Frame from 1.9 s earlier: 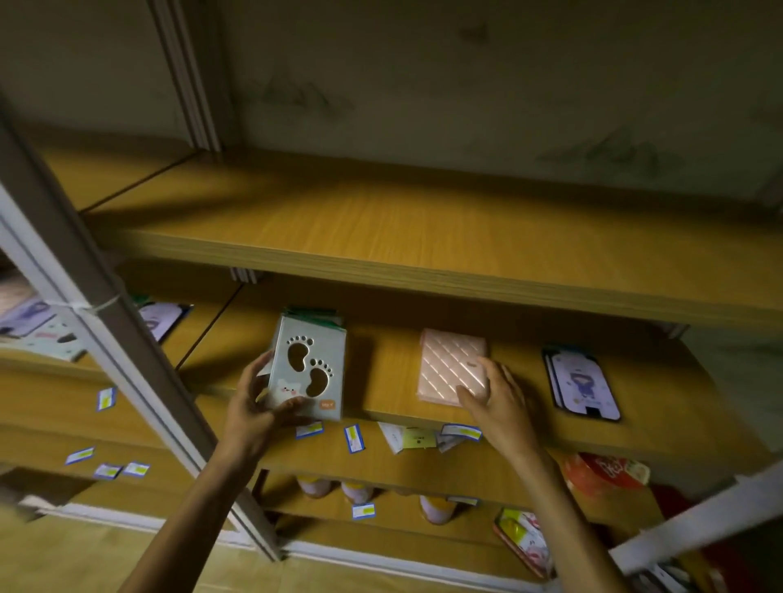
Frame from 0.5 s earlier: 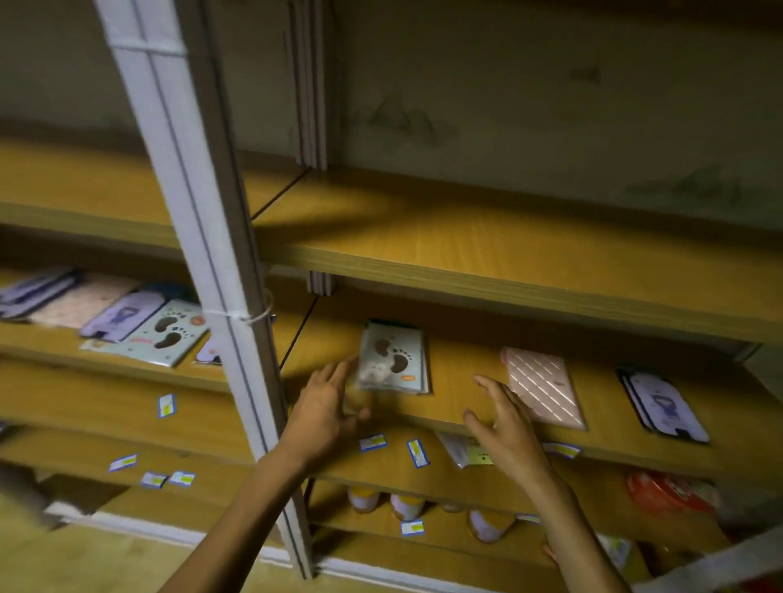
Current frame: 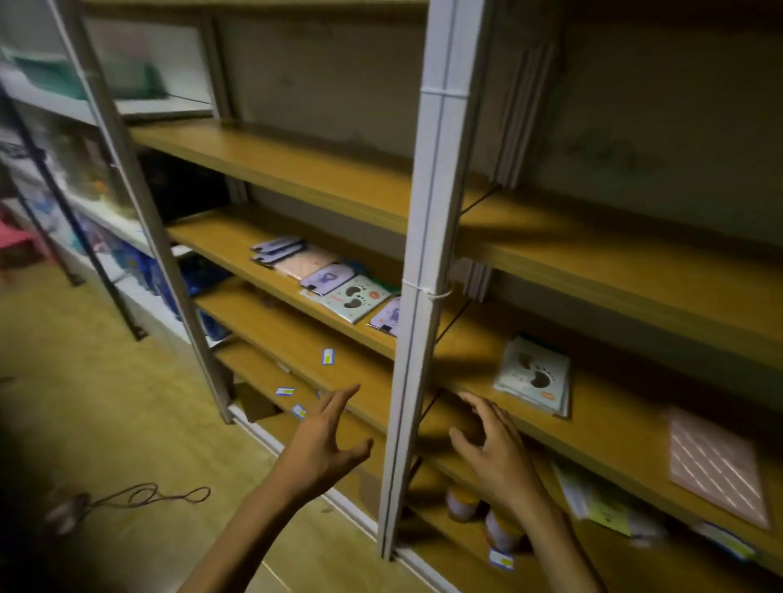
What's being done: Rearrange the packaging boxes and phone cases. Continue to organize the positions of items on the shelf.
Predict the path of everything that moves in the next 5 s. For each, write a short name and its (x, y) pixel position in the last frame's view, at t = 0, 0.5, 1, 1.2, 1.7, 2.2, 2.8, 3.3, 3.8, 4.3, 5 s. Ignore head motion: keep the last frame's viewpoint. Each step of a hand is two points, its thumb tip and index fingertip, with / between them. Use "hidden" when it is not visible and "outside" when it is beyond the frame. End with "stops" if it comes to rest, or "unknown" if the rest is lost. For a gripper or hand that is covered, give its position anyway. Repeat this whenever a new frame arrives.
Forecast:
purple cartoon phone case package: (328, 278) (328, 278) (328, 278) (328, 278) (328, 278) (319, 280) (313, 283) (308, 281) (299, 274) (326, 330) (433, 451)
mint footprint package with pink lettering: (357, 297) (357, 297) (357, 297) (357, 297) (357, 297) (357, 297) (352, 306) (354, 306) (349, 305) (374, 407) outside
left hand: (374, 440)/(361, 381) (231, 369)/(222, 324) (250, 306)/(246, 271) (277, 290)/(276, 260) (312, 273)/(312, 262) (304, 286)/(306, 272) (295, 297)/(302, 268) (290, 292)/(299, 269) (275, 284)/(287, 258) (293, 338)/(317, 305) (388, 468)/(420, 420)
right hand: (450, 427)/(459, 389) (304, 352)/(309, 323) (319, 314)/(333, 295) (337, 305)/(355, 287) (329, 295)/(373, 291) (318, 300)/(366, 305) (327, 315)/(352, 316) (332, 313)/(356, 309) (332, 318)/(351, 311) (344, 439)/(381, 434) outside

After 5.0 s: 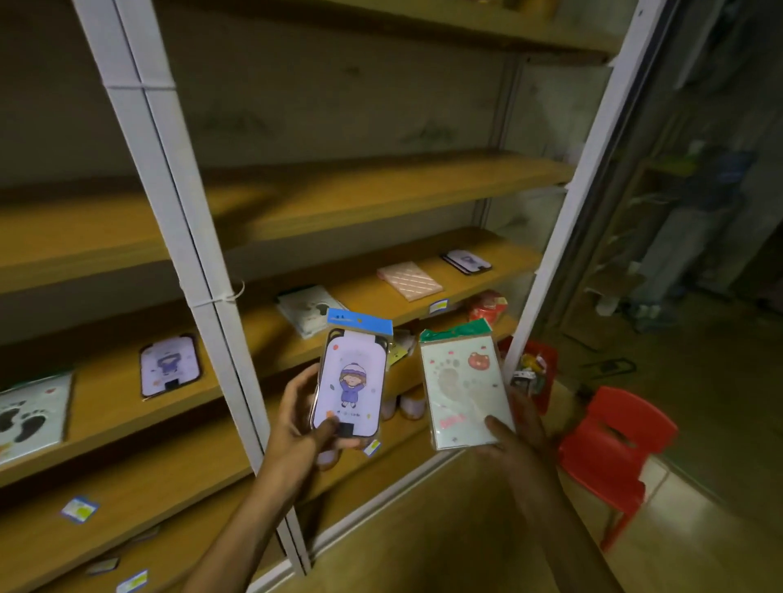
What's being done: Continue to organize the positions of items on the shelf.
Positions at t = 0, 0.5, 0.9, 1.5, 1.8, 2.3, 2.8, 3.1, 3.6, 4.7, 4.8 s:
purple cartoon phone case package: (351, 381) (322, 302) (285, 296) (291, 297) (327, 291) (425, 274) (483, 255) (483, 248) (484, 246) hidden hidden
mint footprint package with pink lettering: (465, 386) (396, 305) (338, 300) (314, 311) (308, 308) stops
left hand: (340, 423)/(328, 374) (321, 331)/(297, 296) (288, 320)/(257, 301) (296, 326)/(265, 300) (328, 318)/(302, 290) (424, 296)/(405, 271) (481, 271)/(463, 254) (483, 259)/(464, 250) (484, 259)/(463, 246) (380, 487)/(314, 475) (353, 524)/(279, 516)
right hand: (479, 423)/(500, 390) (415, 319)/(419, 297) (358, 301)/(358, 284) (346, 297)/(345, 283) (384, 292)/(380, 272) (481, 284)/(478, 266) (530, 271)/(524, 254) (528, 265)/(521, 250) (520, 260)/(512, 244) (387, 400)/(358, 374) (362, 426)/(328, 398)

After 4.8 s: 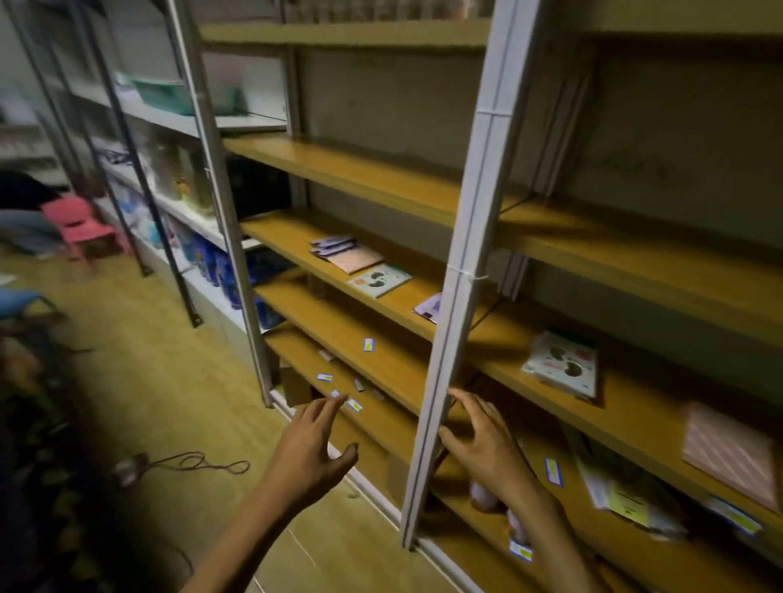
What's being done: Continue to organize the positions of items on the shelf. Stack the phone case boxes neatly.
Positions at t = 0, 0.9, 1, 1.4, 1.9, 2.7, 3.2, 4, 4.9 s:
purple cartoon phone case package: (333, 241) (333, 241) (333, 241) (333, 241) (334, 242) (337, 253) (341, 251) (341, 263) (356, 255)
left hand: (359, 443)/(350, 391) (315, 286)/(310, 260) (316, 277)/(311, 253) (312, 244)/(314, 235) (325, 240)/(325, 238) (328, 260)/(326, 236) (330, 259)/(332, 229) (323, 258)/(332, 238) (335, 249)/(346, 233)
right hand: (440, 427)/(444, 384) (363, 290)/(374, 271) (364, 286)/(374, 268) (362, 272)/(377, 261) (362, 279)/(392, 277) (362, 285)/(393, 290) (361, 291)/(382, 294) (369, 292)/(384, 290) (361, 293)/(382, 288)

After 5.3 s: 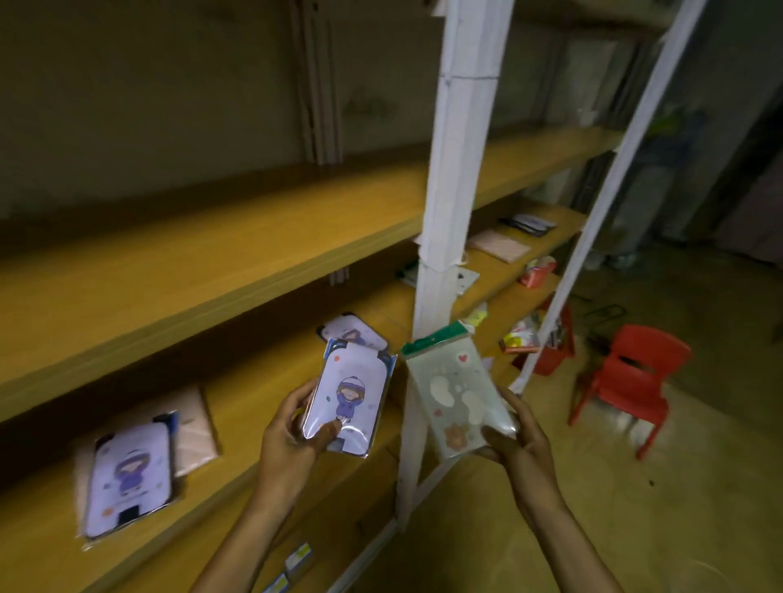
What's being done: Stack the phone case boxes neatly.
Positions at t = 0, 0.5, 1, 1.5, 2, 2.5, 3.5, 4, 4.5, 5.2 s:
purple cartoon phone case package: (349, 397) (530, 333) (523, 279) (466, 253) (463, 255) (478, 254) (553, 211) (551, 208) (557, 204) hidden
mint footprint package with orange bear: (458, 391) (614, 343) (576, 285) (484, 258) (440, 271) stops
left hand: (340, 430)/(324, 387) (524, 353)/(500, 322) (516, 299)/(496, 275) (464, 273)/(441, 258) (461, 276)/(435, 264) (474, 275)/(451, 260) (547, 224)/(534, 213) (544, 219)/(529, 206) (565, 229)/(534, 223) (635, 368)/(586, 374)
right hand: (480, 429)/(493, 389) (639, 376)/(650, 345) (601, 305)/(603, 282) (509, 266)/(504, 248) (468, 270)/(460, 255) (508, 254)/(497, 237) (592, 225)/(583, 212) (581, 219)/(571, 207) (569, 226)/(555, 214) (589, 323)/(561, 305)

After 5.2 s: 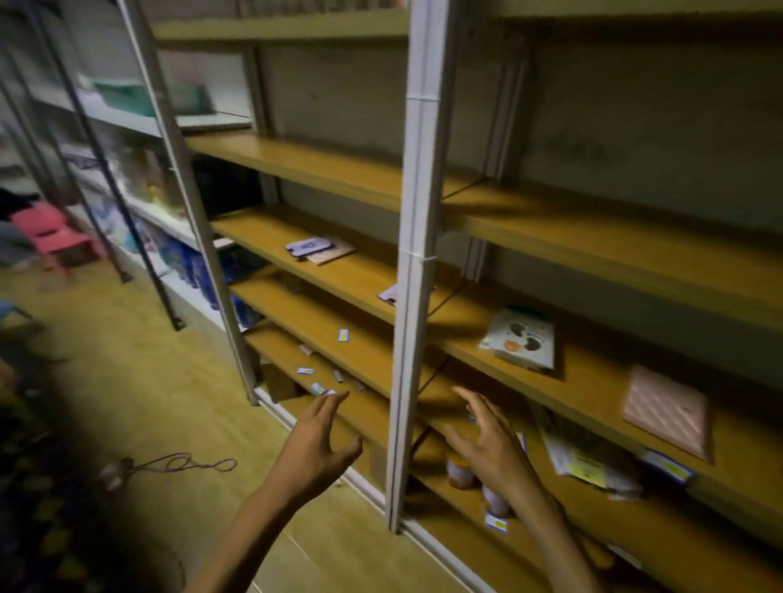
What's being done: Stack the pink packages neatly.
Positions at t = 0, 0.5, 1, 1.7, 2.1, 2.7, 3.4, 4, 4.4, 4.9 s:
purple cartoon phone case package: (310, 246) (310, 246) (310, 246) (308, 246) (315, 251) (299, 246) (280, 224) (286, 225) (285, 229) (296, 247)
pink quilted package: (332, 252) (332, 252) (332, 252) (332, 252) (332, 252) (332, 252) (321, 248) (319, 253) (313, 251) (303, 256)
left hand: (364, 437)/(352, 389) (261, 364)/(254, 332) (272, 282)/(265, 259) (289, 238)/(295, 232) (297, 252)/(299, 231) (278, 243)/(283, 222) (260, 221)/(261, 201) (264, 223)/(267, 203) (260, 227)/(268, 206) (268, 241)/(279, 222)
right hand: (446, 424)/(453, 383) (322, 346)/(329, 319) (320, 284)/(330, 265) (317, 258)/(332, 246) (317, 260)/(334, 248) (309, 259)/(327, 248) (301, 245)/(333, 250) (303, 258)/(339, 249) (307, 257)/(322, 248) (294, 260)/(320, 259)

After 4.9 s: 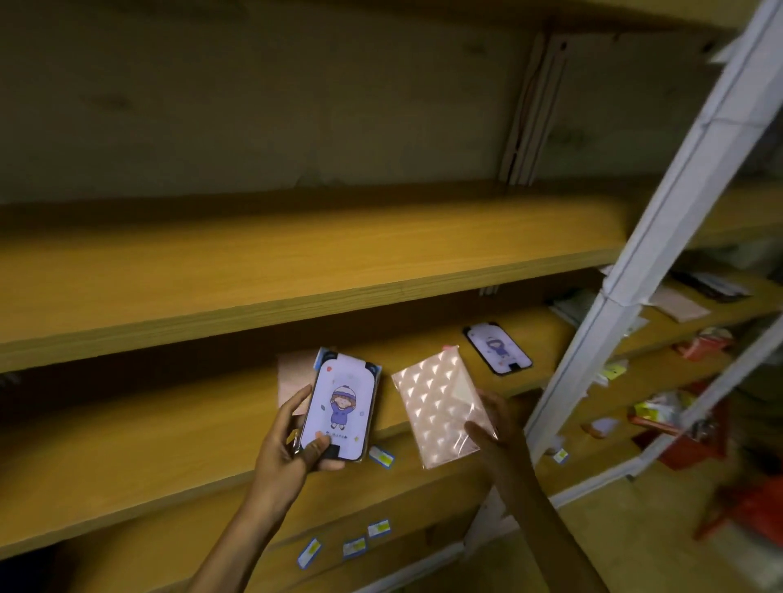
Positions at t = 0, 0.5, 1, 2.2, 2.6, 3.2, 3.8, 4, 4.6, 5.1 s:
purple cartoon phone case package: (341, 406) (583, 411) (776, 400) (688, 290) (698, 296) (737, 288) (754, 273) (744, 277) stops
pink quilted package: (442, 406) (718, 447) outside (702, 290) (699, 295) (722, 292) stops
left hand: (332, 440)/(319, 391) (562, 439)/(550, 388) (758, 426)/(737, 379) (686, 312)/(662, 286) (698, 319)/(673, 293) (737, 306)/(715, 281) (757, 284)/(737, 268) (746, 284)/(723, 273) (781, 305)/(747, 287) outside/(763, 364)
right hand: (464, 423)/(474, 389) (752, 478)/(777, 443) outside (716, 300)/(710, 282) (710, 298)/(701, 282) (773, 302)/(763, 284) outside/(782, 270) outside outside/(773, 275) (780, 344)/(752, 323)

